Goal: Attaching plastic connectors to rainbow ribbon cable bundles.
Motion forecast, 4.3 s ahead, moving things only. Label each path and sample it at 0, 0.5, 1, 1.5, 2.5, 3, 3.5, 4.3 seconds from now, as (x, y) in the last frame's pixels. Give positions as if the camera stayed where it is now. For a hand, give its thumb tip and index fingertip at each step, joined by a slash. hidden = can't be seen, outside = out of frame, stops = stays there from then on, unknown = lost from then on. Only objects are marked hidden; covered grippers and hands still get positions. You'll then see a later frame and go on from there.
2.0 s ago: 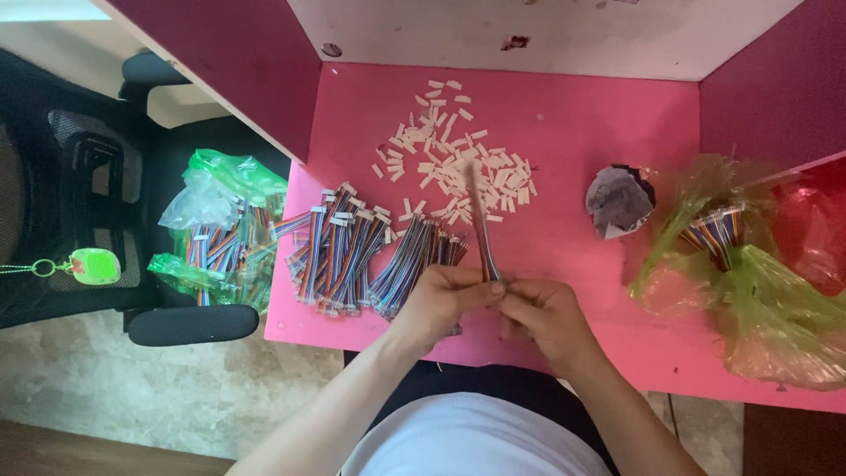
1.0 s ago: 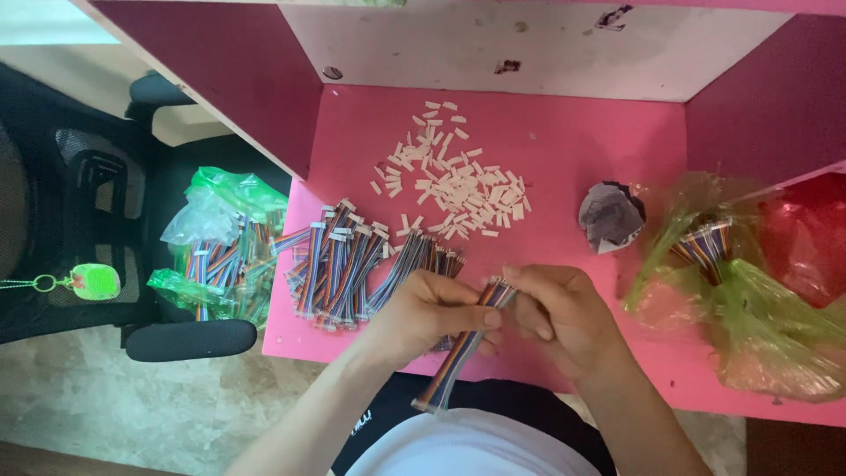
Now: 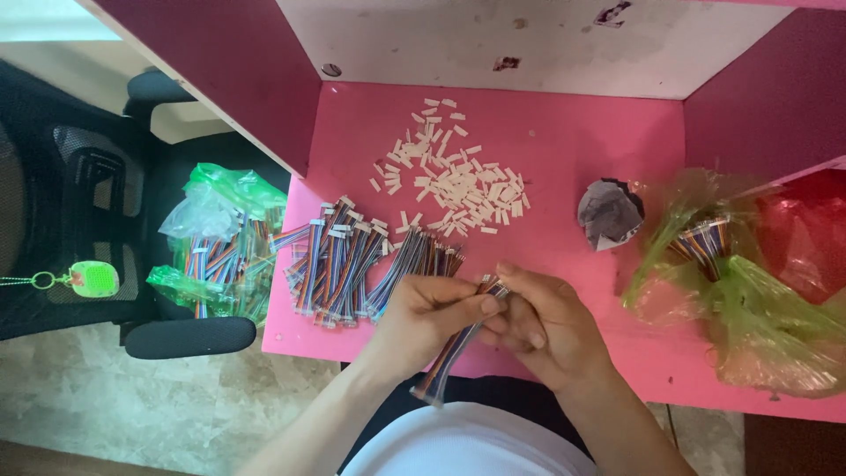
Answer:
rainbow ribbon cable: (455, 344) (438, 350) (434, 347) (425, 365) (426, 347) (429, 350) (435, 349) (416, 343)
white plastic connector: hidden hidden (514, 298) (493, 334) (488, 309) (491, 312) (501, 316) (500, 324)
left hand: (488, 303)/(501, 307) (485, 305)/(492, 315) (473, 307)/(485, 310) (478, 341)/(484, 352) (472, 324)/(480, 330) (475, 323)/(481, 333) (486, 329)/(492, 336) (479, 335)/(479, 347)
right hand: (516, 266)/(527, 316) (500, 279)/(479, 293) (519, 307)/(500, 284) (498, 355)/(475, 341) (517, 315)/(492, 309) (507, 320)/(489, 312) (509, 324)/(490, 298) (519, 321)/(498, 314)

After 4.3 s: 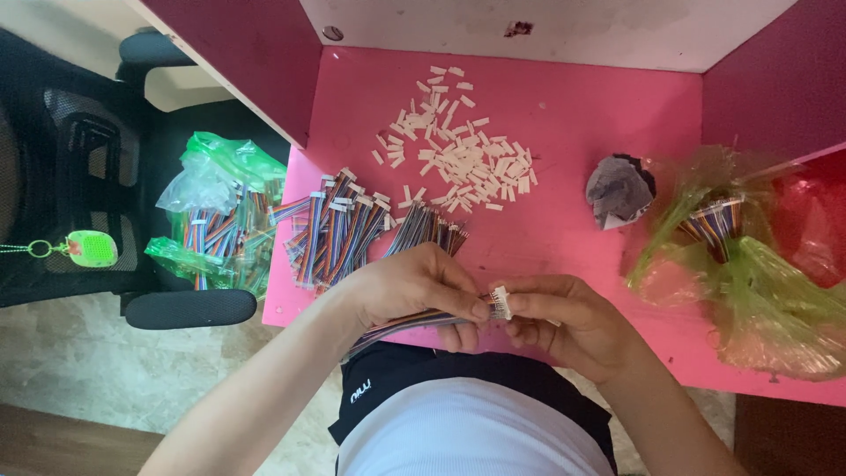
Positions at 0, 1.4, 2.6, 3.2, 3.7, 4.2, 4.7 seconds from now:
rainbow ribbon cable: (416, 320) (423, 314) (426, 315) (441, 318) (461, 279) (459, 283) (439, 288)
white plastic connector: (502, 303) (505, 295) (503, 294) (505, 295) (500, 283) (493, 283) (472, 285)
left hand: (482, 313)/(481, 325) (488, 308)/(488, 316) (491, 306)/(486, 315) (487, 302)/(496, 310) (484, 291)/(475, 304) (480, 288)/(477, 286) (448, 284)/(446, 296)
right hand: (522, 300)/(500, 293) (522, 295)/(503, 287) (516, 298)/(506, 287) (514, 300)/(505, 288) (507, 294)/(501, 284) (503, 285)/(499, 282) (482, 283)/(475, 279)

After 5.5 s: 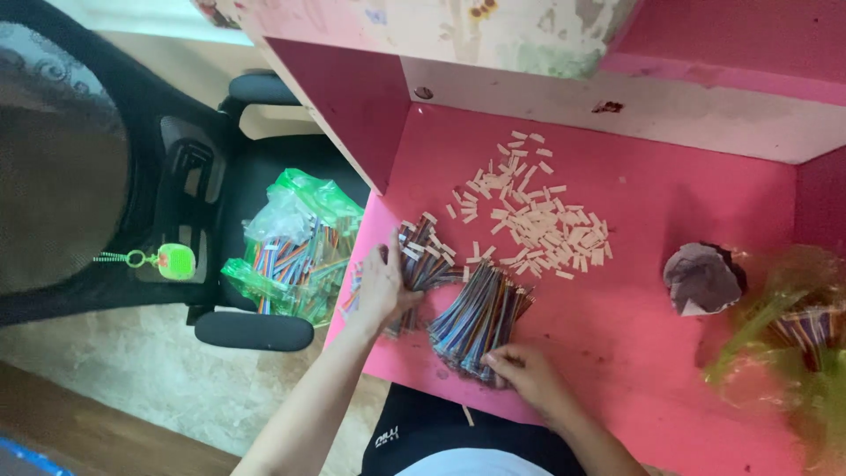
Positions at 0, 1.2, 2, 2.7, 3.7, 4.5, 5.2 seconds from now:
bunch of ribbon cables with white connectors: (403, 268) (402, 276) (216, 302) (322, 259) (228, 256) (317, 256) (317, 256)
bunch of bare-ended ribbon cables: (478, 321) (478, 321) (478, 321) (478, 321) (478, 321) (463, 287) (542, 294)
green plastic bag of cables: (293, 249) (293, 249) (293, 249) (315, 246) (193, 233) (366, 250) (366, 250)
left hand: (422, 296)/(389, 229) (417, 310)/(412, 277) (237, 299)/(238, 295) (336, 263)/(321, 259) (217, 314)/(200, 333) (392, 287)/(384, 270) (553, 309)/(544, 309)
right hand: (489, 361)/(483, 366) (404, 337)/(411, 310) (329, 313)/(327, 301) (281, 361)/(292, 361) (265, 196)/(287, 202) (482, 269)/(489, 268) (579, 321)/(560, 299)

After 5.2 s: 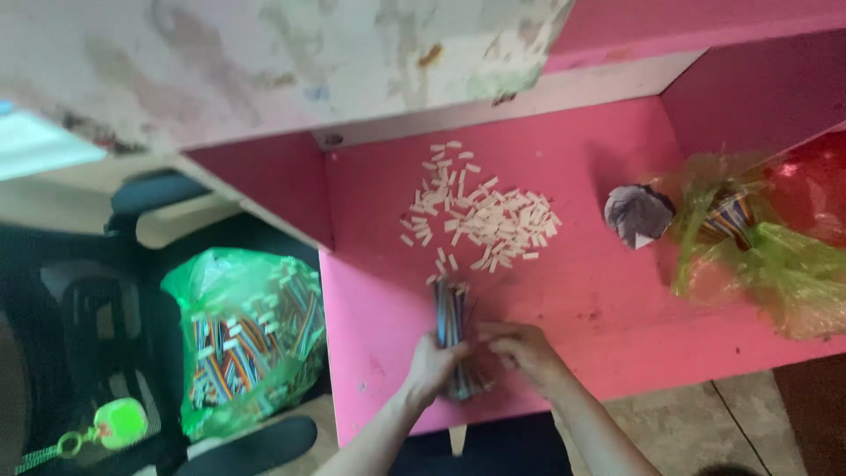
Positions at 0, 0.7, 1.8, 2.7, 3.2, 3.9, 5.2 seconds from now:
bunch of bare-ended ribbon cables: (453, 336) (465, 368) (462, 354) (466, 356) (459, 353) stops
handful of white connectors: hidden (525, 268) (532, 299) (491, 421) (484, 457) (512, 423) (498, 432)
rainbow ribbon cable: hidden hidden hidden hidden (475, 353) (433, 441) (420, 454)
left hand: (469, 345)/(464, 344) (472, 380)/(460, 368) (462, 366)/(446, 343) (469, 404)/(464, 392) (468, 406)/(480, 406) (472, 409)/(481, 410) (465, 420)/(473, 422)
right hand: (498, 349)/(481, 330) (508, 276)/(520, 247) (550, 280)/(538, 272) (475, 388)/(475, 409) (464, 425)/(461, 444) (504, 376)/(495, 404) (491, 384)/(477, 405)

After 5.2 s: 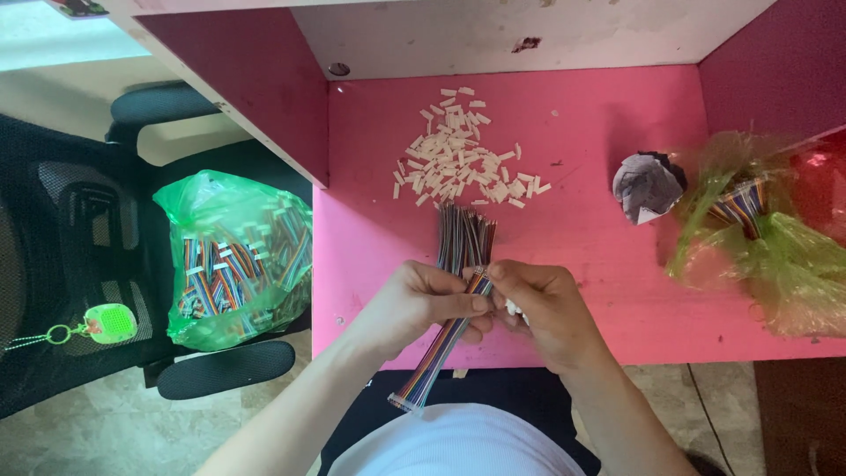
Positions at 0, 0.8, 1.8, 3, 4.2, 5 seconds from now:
handful of white connectors: (514, 309) (517, 315) (529, 309) (554, 310) (545, 305) (529, 297)
rainbow ribbon cable: (442, 344) (433, 338) (441, 314) (464, 318) (460, 314) (465, 307)
white plastic connector: hidden hidden (498, 274) (520, 285) (508, 288) (496, 291)
left hand: (481, 301)/(489, 304) (478, 287)/(489, 295) (481, 280)/(492, 285) (490, 293)/(488, 300) (485, 296)/(481, 303) (477, 299)/(476, 311)
right hand: (501, 266)/(489, 290) (505, 267)/(486, 280) (511, 276)/(495, 283) (527, 278)/(505, 272) (509, 286)/(497, 277) (491, 298)/(485, 288)

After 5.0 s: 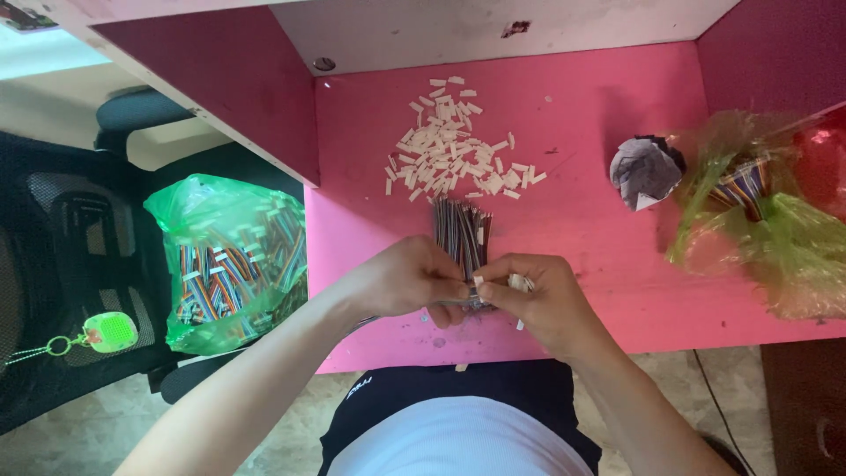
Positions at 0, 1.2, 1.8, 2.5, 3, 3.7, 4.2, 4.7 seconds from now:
handful of white connectors: (521, 288) hidden (543, 335) (542, 334) (543, 314) (541, 321) (534, 301) (533, 322)
rainbow ribbon cable: (423, 303) (397, 273) (390, 245) stops
white plastic connector: (478, 284) (408, 231) (403, 225) stops
rainbow ribbon cable: hidden hidden (488, 252) (474, 252) (451, 325) (446, 321) (435, 317) (425, 323)
left hand: (466, 291)/(465, 304) (403, 244)/(392, 231) (499, 284)/(507, 292) (463, 196)/(482, 202) (494, 282)/(499, 289) (487, 276)/(495, 282) (478, 270)/(490, 281) (472, 283)/(483, 290)
right hand: (482, 290)/(476, 280) (495, 291)/(503, 291) (521, 291)/(514, 297) (500, 316)/(493, 317) (522, 249)/(526, 286) (530, 250)/(523, 292) (534, 253)/(496, 255) (507, 287)/(488, 291)

